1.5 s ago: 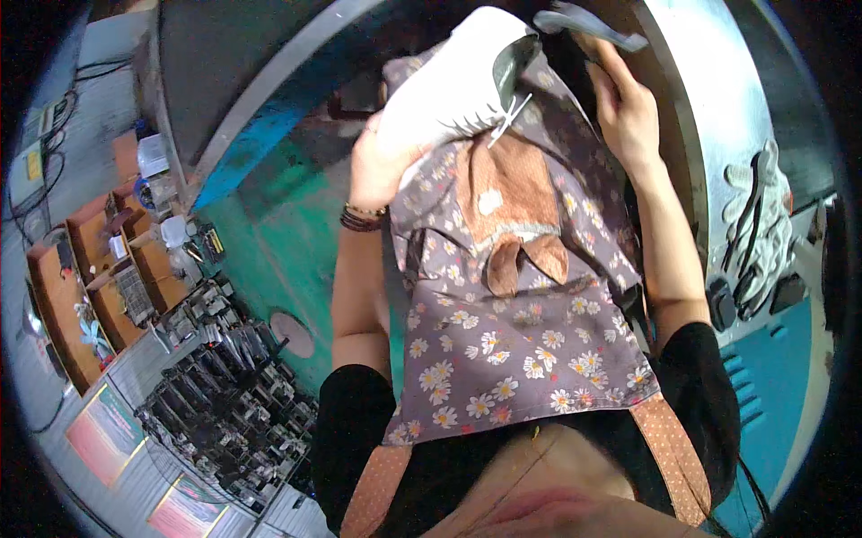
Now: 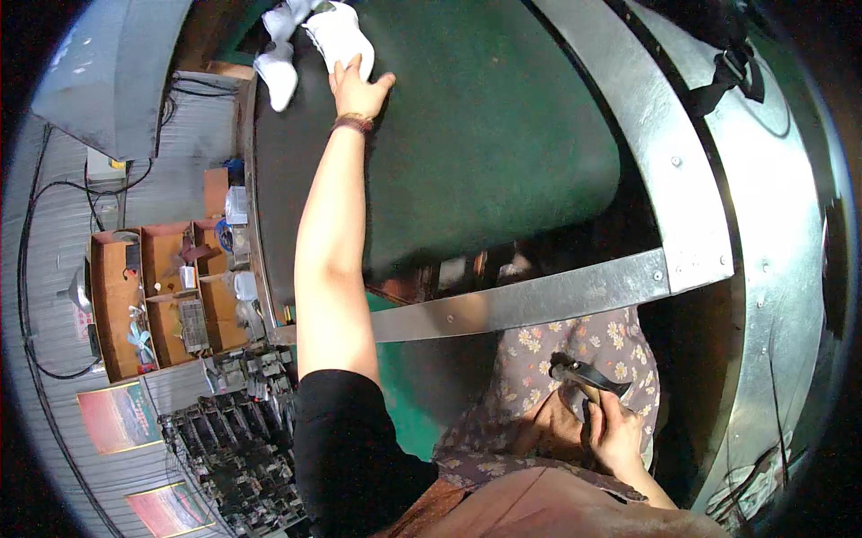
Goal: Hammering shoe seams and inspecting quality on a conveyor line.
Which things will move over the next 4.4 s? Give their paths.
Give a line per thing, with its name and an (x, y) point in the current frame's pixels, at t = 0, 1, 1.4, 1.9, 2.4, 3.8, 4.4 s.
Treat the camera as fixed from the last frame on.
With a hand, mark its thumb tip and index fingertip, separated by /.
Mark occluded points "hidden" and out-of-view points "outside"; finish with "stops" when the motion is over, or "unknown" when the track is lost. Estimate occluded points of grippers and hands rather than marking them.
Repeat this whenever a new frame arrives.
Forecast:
metal hammer with wooden handle: (589, 379) (584, 358) (588, 360) (650, 378) (629, 367) (581, 419) (544, 429)
white sneaker: (338, 38) (369, 293) (480, 388) (553, 359) (554, 362) (556, 367) (551, 370)
left hand: (374, 79)/(353, 55) (400, 411)/(406, 336) (469, 439)/(466, 367) (540, 394)/(512, 327) (540, 393)/(517, 333) (534, 413)/(528, 344) (532, 418)/(527, 345)
right hand: (592, 407)/(597, 390) (595, 382)/(599, 357) (599, 382)/(604, 358) (637, 418)/(653, 385) (628, 401)/(628, 380) (581, 443)/(573, 428) (567, 449)/(549, 435)

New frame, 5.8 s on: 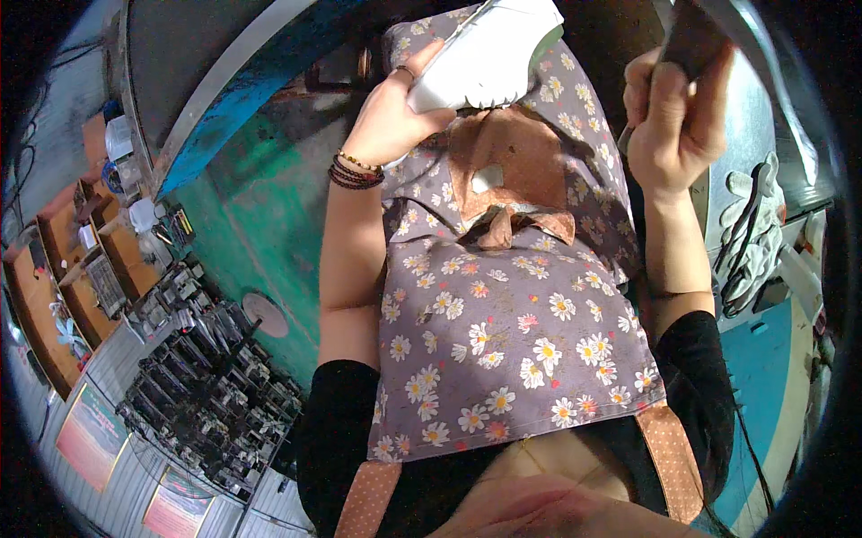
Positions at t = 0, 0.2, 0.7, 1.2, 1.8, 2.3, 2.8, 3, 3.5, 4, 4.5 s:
metal hammer with wooden handle: (727, 40) (521, 32) (540, 22) (481, 77) (523, 109) (443, 137) (536, 84) (535, 23) (624, 27) (583, 59) (552, 85)
white sneaker: (488, 56) (485, 63) (477, 66) (493, 47) (489, 51) (490, 60) (471, 69) (460, 63) (456, 55) (435, 60) (424, 66)
left hand: (452, 113)/(439, 40) (452, 114)/(441, 45) (448, 109)/(436, 46) (456, 106)/(448, 76) (449, 138)/(423, 102) (444, 137)/(409, 82) (425, 129)/(401, 75) (421, 127)/(397, 75) (415, 120)/(394, 70) (415, 120)/(394, 75) (378, 170)/(385, 109)
right hand: (666, 76)/(720, 33) (544, 86)/(524, 44) (542, 78)/(530, 24) (523, 126)/(504, 91) (518, 164)/(496, 107) (515, 168)/(460, 125) (527, 129)/(520, 91) (553, 70)/(538, 32) (579, 53)/(576, 7) (579, 37)/(575, 4) (562, 118)/(560, 79)

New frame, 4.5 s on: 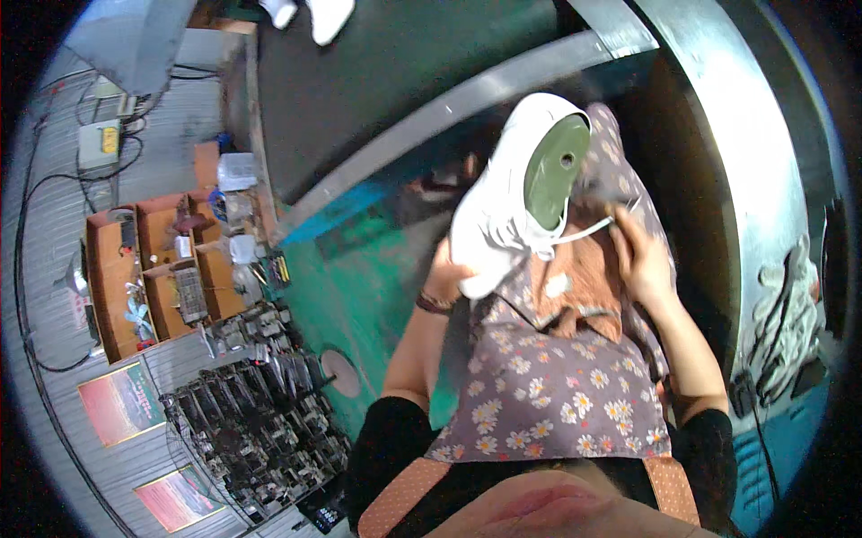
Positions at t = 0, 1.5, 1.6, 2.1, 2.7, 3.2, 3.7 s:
metal hammer with wooden handle: (609, 204) (594, 286) (594, 283) (584, 224) (590, 214) (659, 220) (608, 199)
white sneaker: (330, 16) outside outside (272, 95) (419, 194) (546, 194) (546, 201)
left hand: (476, 269)/(484, 220) (288, 45)/(263, 35) (293, 52)/(266, 40) (287, 166)/(313, 145) (429, 252)/(445, 192) (529, 243)/(518, 154) (539, 249)/(519, 167)
right hand: (616, 233)/(614, 200) (608, 322)/(611, 276) (608, 316)/(613, 276) (604, 257)/(610, 232) (606, 248)/(613, 222) (652, 264)/(660, 225) (623, 246)/(608, 210)

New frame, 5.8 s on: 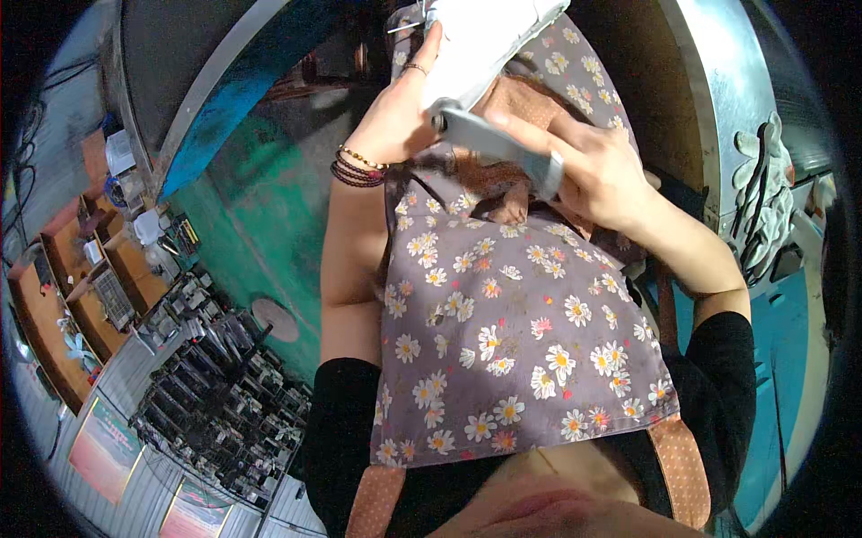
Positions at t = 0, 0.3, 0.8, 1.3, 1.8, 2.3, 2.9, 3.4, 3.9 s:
metal hammer with wooden handle: (496, 143) (529, 83) (600, 6) outside (484, 22) (509, 32) (496, 61) (554, 35) hidden
white sneaker: (482, 43) (483, 40) (451, 52) (475, 65) (475, 57) (460, 66) (485, 47) (477, 51) (477, 36)
left hand: (456, 122)/(433, 27) (470, 133)/(437, 31) (443, 123)/(400, 63) (392, 65)/(389, 53) (438, 115)/(402, 56) (443, 109)/(416, 60) (429, 112)/(405, 54) (430, 108)/(402, 51) (427, 103)/(403, 50)
right hand: (550, 168)/(501, 116) (563, 127)/(541, 91) (581, 59)/(583, 8) (618, 57)/(629, 9) (526, 72)/(496, 31) (511, 104)/(476, 50) (529, 115)/(493, 60) (569, 71)/(551, 34) (612, 22)/outside

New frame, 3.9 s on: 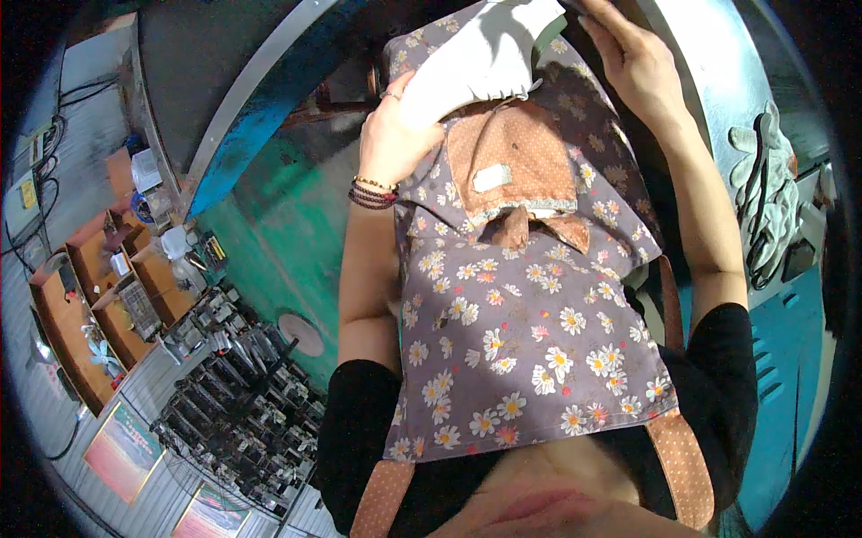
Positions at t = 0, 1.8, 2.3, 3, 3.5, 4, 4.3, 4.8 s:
metal hammer with wooden handle: hidden (534, 86) (537, 88) (535, 77) (532, 96) (599, 129) (629, 88) (588, 62)
white sneaker: (478, 56) (145, 27) hidden hidden hidden hidden hidden hidden
white sneaker: hidden outside outside outside (270, 53) (419, 96) (466, 105) (465, 110)
left hand: (434, 124)/(409, 76) (114, 53)/(129, 40) outside (236, 12)/outside (274, 160)/(291, 81) (438, 159)/(342, 82) (474, 158)/(427, 70) (477, 166)/(415, 74)
right hand: (591, 31)/outside (559, 120)/(546, 82) (560, 124)/(553, 93) (556, 118)/(552, 82) (556, 129)/(549, 88) (601, 195)/(602, 141) (627, 178)/(628, 110) (595, 146)/(589, 100)

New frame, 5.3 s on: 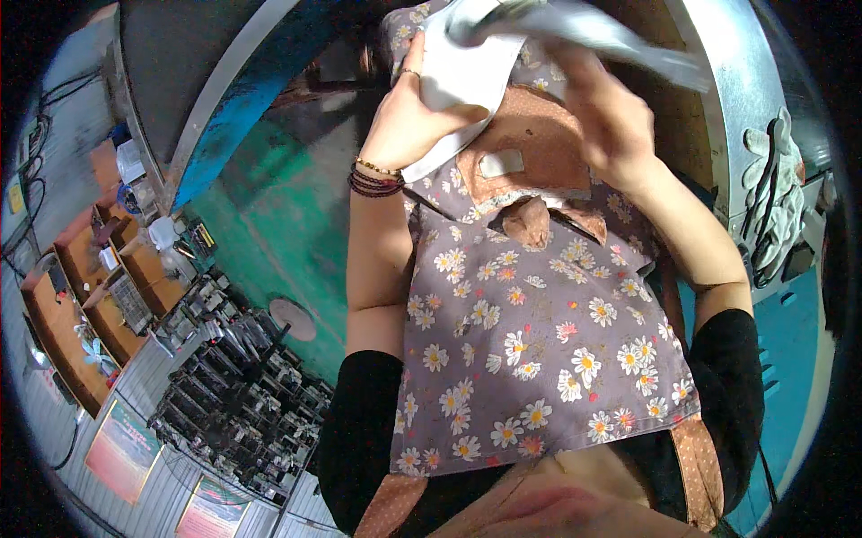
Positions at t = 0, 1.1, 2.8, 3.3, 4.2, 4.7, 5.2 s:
metal hammer with wooden handle: (572, 32) (495, 106) (702, 27) (483, 15) (534, 30) (540, 25) hidden
white sneaker: (466, 70) (472, 63) (492, 51) (490, 64) (481, 72) (487, 64) (476, 57)
left hand: (476, 115)/(424, 40) (474, 127)/(417, 42) (457, 101)/(441, 38) (465, 108)/(445, 42) (464, 106)/(458, 55) (464, 105)/(439, 45) (449, 97)/(438, 56)
right hand: (572, 102)/(556, 61) (530, 166)/(492, 110) (687, 50)/(726, 3) (543, 80)/(516, 21) (537, 97)/(504, 40) (574, 72)/(543, 35) (613, 33)/outside

